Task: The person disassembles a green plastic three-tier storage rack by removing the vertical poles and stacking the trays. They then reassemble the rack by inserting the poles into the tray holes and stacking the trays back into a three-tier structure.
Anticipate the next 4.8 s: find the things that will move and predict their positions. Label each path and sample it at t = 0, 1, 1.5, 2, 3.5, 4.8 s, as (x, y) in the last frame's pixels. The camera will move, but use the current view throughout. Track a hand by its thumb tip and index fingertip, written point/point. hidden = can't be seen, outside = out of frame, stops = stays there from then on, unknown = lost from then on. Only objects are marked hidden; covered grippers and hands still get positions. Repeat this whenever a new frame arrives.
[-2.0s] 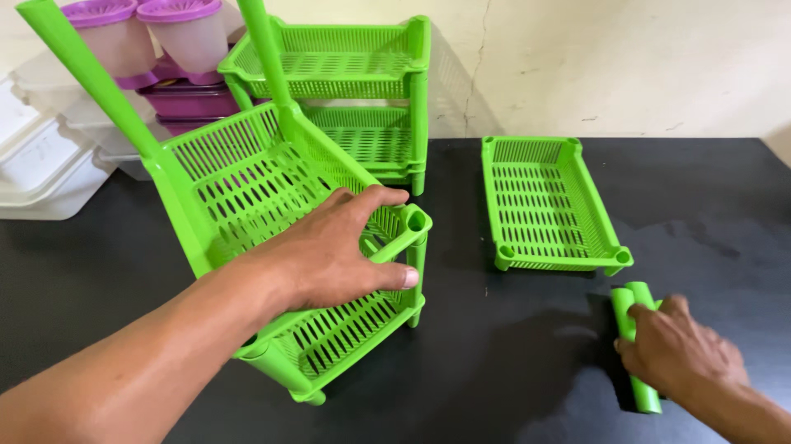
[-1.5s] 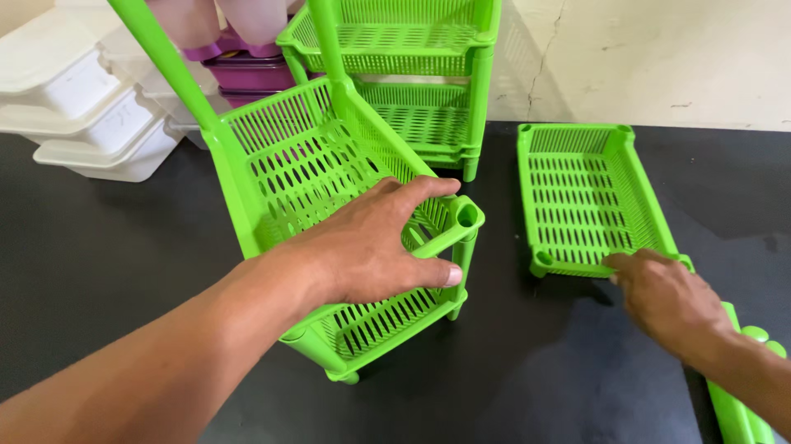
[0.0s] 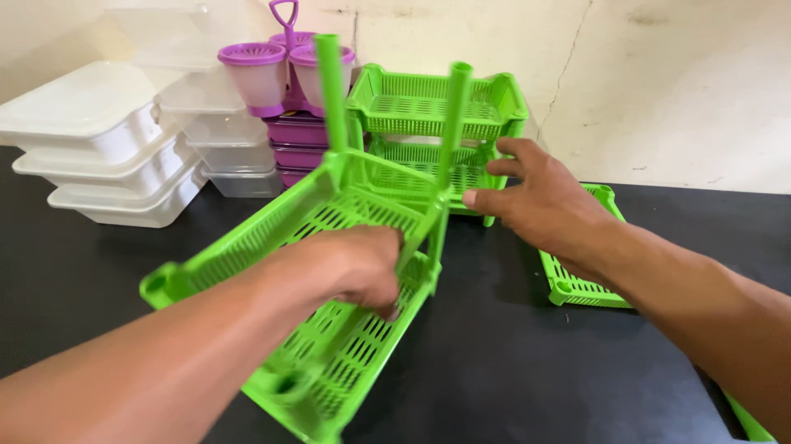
green slotted plastic tray: (303, 253) (359, 242) (383, 235) (405, 222) (416, 222) (418, 210)
green slotted plastic tray with feet: (346, 345) (323, 314) (400, 333) (439, 322) (438, 339) (423, 290)
green plastic pole: (452, 130) (543, 191) (676, 274) (715, 353) (739, 383) (739, 383)
green plastic pole: (332, 96) (491, 112) (491, 112) (536, 126) (690, 254) hidden
left hand: (390, 318)/(387, 274) (504, 292)/(487, 239) (527, 286)/(480, 244) (522, 282)/(497, 266) (540, 301)/(518, 245) (358, 260)/(369, 240)
right hand: (468, 199)/(498, 144) (497, 200)/(517, 186) (672, 287)/(669, 285) (689, 379)/(694, 354) (684, 261)/(679, 259) (504, 286)/(502, 248)

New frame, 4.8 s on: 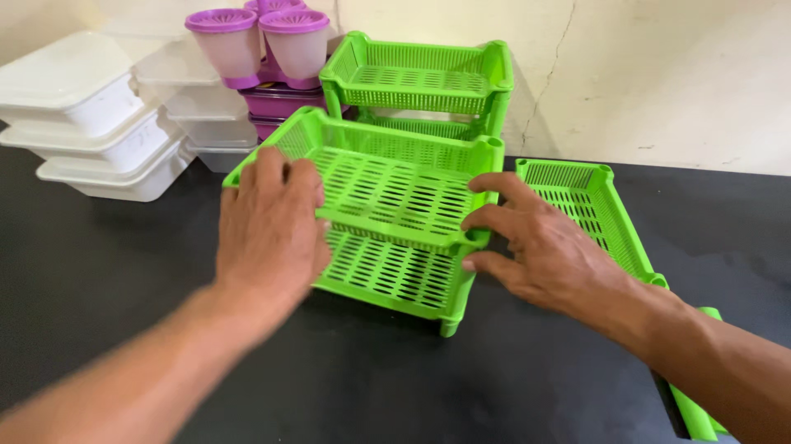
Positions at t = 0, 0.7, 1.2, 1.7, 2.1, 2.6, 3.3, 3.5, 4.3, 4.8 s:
green slotted plastic tray: (377, 185) (360, 180) (362, 191) (334, 184) (334, 179) (316, 198) (360, 186) (342, 184) (388, 186) (356, 156)
green slotted plastic tray with feet: (381, 269) (344, 253) (377, 295) (353, 290) (355, 281) (355, 314) (370, 278) (396, 295) (395, 316) (400, 310)
green plastic pole: hidden (247, 197) hidden hidden hidden hidden hidden hidden (490, 260) (474, 281)
green plastic pole: hidden (427, 288) (341, 315) (381, 141) stops
green plastic pole: hidden hidden (459, 268) (443, 255) (454, 255) (278, 179) stops
green plastic pole: hidden hidden hidden hidden hidden hidden (466, 276) (465, 276) (364, 326) (364, 326)
left hand: (316, 237)/(327, 216) (426, 305)/(420, 277) (350, 336)/(315, 344) (469, 259)/(436, 249) (463, 267)/(437, 277) (425, 161)/(392, 167) (380, 245)/(412, 208) (450, 273)/(494, 223) (405, 294)/(436, 291) (493, 284)/(485, 243)
right hand: (465, 266)/(466, 226) (413, 268)/(423, 222) (474, 240)/(465, 219) (433, 234)/(431, 212) (429, 211)/(428, 195) (403, 274)/(400, 248) (470, 256)/(467, 249) (468, 272)/(472, 274) (510, 223)/(504, 192) (494, 250)/(487, 235)

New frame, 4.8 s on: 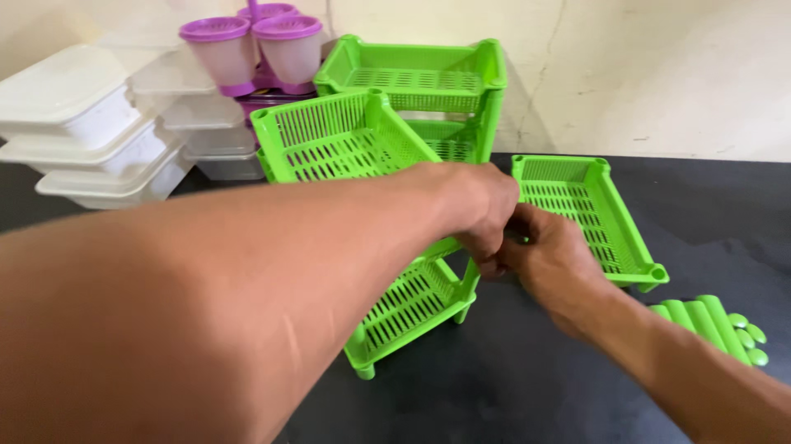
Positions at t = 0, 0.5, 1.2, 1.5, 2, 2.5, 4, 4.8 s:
green slotted plastic tray: (352, 154) (424, 215) (565, 132) (668, 191) (591, 206) (575, 214) (568, 211) (568, 211)
green slotted plastic tray with feet: (402, 306) (398, 296) (374, 248) (374, 248) (374, 248) (374, 248) (337, 275) (340, 272)
green plastic pole: (472, 274) (484, 260) (480, 235) (480, 235) (480, 235) (480, 235) (395, 294) (379, 307)
left hand: (490, 275)/(482, 236) (504, 202)/(495, 185) (628, 302)/(659, 263) (624, 226)/(578, 203) (545, 224)/(539, 236) (529, 250)/(530, 256) (406, 356)/(396, 327) (399, 363)/(389, 348)
right hand: (491, 243)/(485, 229) (490, 252)/(483, 236) (653, 202)/(622, 199) (742, 243)/(730, 241) (671, 239)/(669, 226) (638, 245)/(639, 236) (386, 310)/(397, 288) (368, 318)/(389, 299)

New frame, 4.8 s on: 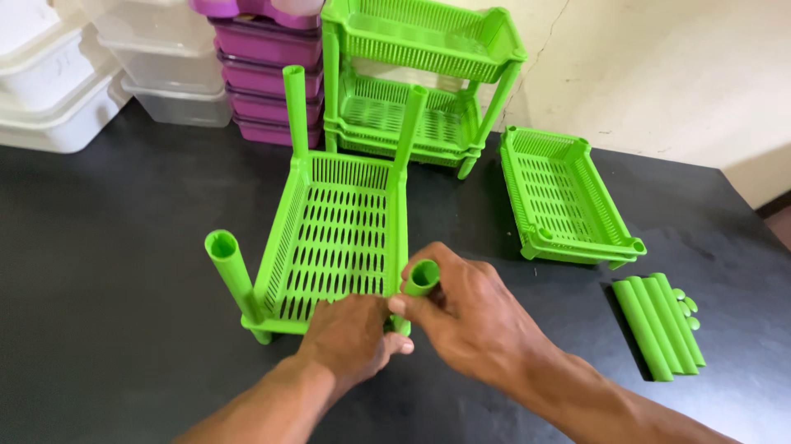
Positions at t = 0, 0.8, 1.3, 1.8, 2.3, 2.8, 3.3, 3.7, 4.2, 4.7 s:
green slotted plastic tray with feet: (336, 247) (286, 241) (284, 279) (301, 289) (298, 277) (295, 271) (322, 272) (333, 273) (357, 275) (341, 277)
green plastic pole: (641, 331) (641, 331) (641, 331) (641, 331) (641, 331) (641, 331) (641, 331) (641, 331) (645, 312) (661, 331)
green plastic pole: (414, 290) (502, 267) (489, 257) (496, 252) (487, 272) (601, 252) (710, 359) (673, 340) hidden hidden
green plastic pole: (409, 127) (409, 127) (439, 249) (451, 263) (452, 264) (538, 248) (657, 347) (643, 352) hidden hidden
left hand: (409, 347)/(394, 331) (316, 315)/(309, 277) (431, 306)/(410, 250) (438, 317)/(433, 277) (439, 314)/(429, 293) (431, 309)/(432, 285) (462, 318)/(440, 311) (463, 323)/(451, 272) (474, 334)/(464, 269) (471, 318)/(429, 284)
right hand: (400, 302)/(418, 281) (450, 237)/(462, 214) (428, 248)/(445, 234) (444, 248)/(460, 247) (446, 266)/(462, 246) (545, 194)/(557, 214) (627, 305)/(655, 320) (619, 302)/(652, 275) (616, 324)/(642, 283) (634, 312)/(673, 275)

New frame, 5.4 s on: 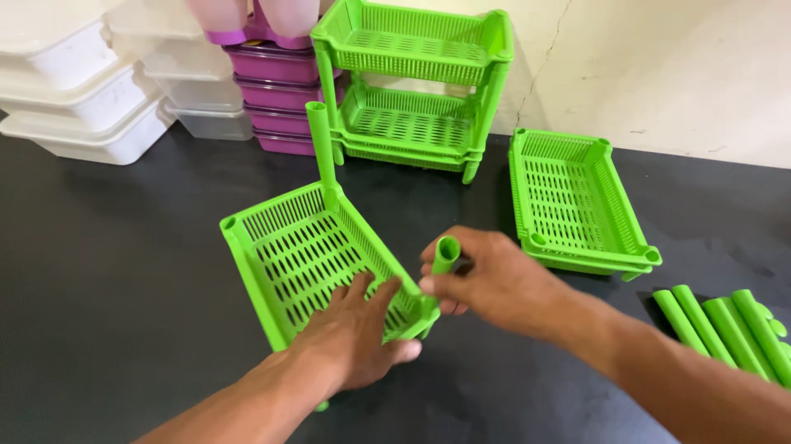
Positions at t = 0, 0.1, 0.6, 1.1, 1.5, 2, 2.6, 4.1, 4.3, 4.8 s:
green slotted plastic tray with feet: (319, 271) (302, 272) (331, 250) (342, 255) (353, 255) (370, 258) (341, 257) (343, 134) (356, 111) (382, 119)
green plastic pole: (439, 271) (420, 290) (437, 290) (456, 298) (450, 303) (537, 243) (719, 368) hidden hidden hidden
green plastic pole: (323, 146) (323, 146) (323, 146) (323, 146) (323, 146) (323, 146) (323, 146) (500, 220) (488, 234) (509, 230)
left hand: (412, 359)/(397, 289) (414, 344)/(404, 289) (427, 336)/(450, 313) (436, 340)/(455, 313) (435, 351)/(462, 322) (437, 366)/(433, 342) (411, 300)/(397, 269) (408, 211)/(378, 215) (388, 217)/(363, 203) (403, 212)/(381, 199)
right hand: (424, 284)/(426, 267) (403, 299)/(408, 287) (403, 292)/(415, 279) (409, 291)/(424, 279) (419, 299)/(435, 286) (550, 209)/(559, 233) (709, 340)/(735, 320) (519, 191)/(493, 212) (515, 200)/(489, 214) (540, 198)/(524, 203)

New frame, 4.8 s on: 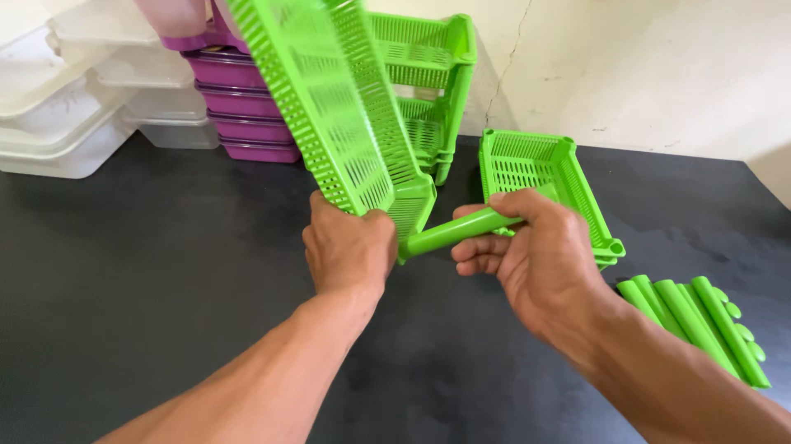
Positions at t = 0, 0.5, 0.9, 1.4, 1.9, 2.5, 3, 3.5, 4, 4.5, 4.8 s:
green slotted plastic tray with feet: (340, 123) (382, 125) (406, 140) (441, 132) (407, 132) (436, 152) (438, 226) (420, 161) (432, 156) (415, 160) (428, 162)
green plastic pole: (470, 227) (465, 274) (455, 287) (455, 287) (666, 296) hidden hidden hidden hidden hidden hidden
short green plastic rack foot: hidden hidden hidden hidden hidden hidden (531, 223) (479, 268) (526, 258) (650, 289) (689, 327)
left hand: (366, 215)/(345, 203) (433, 218)/(387, 189) (416, 235)/(383, 246) (433, 226)/(403, 227) (417, 216)/(410, 214) (450, 246)/(475, 247) (408, 216)/(379, 222) (434, 197)/(430, 223) (439, 181)/(445, 204) (434, 208)/(426, 218) (447, 209)/(437, 218)
right hand: (496, 193)/(482, 199) (481, 291)/(488, 284) (465, 295)/(486, 299) (481, 298)/(498, 298) (673, 321)/(686, 293) (636, 304)/(653, 264) (517, 249)/(500, 211) (488, 253)/(471, 253) (543, 238)/(534, 236) (660, 304)/(673, 293) (694, 337)/(706, 329)

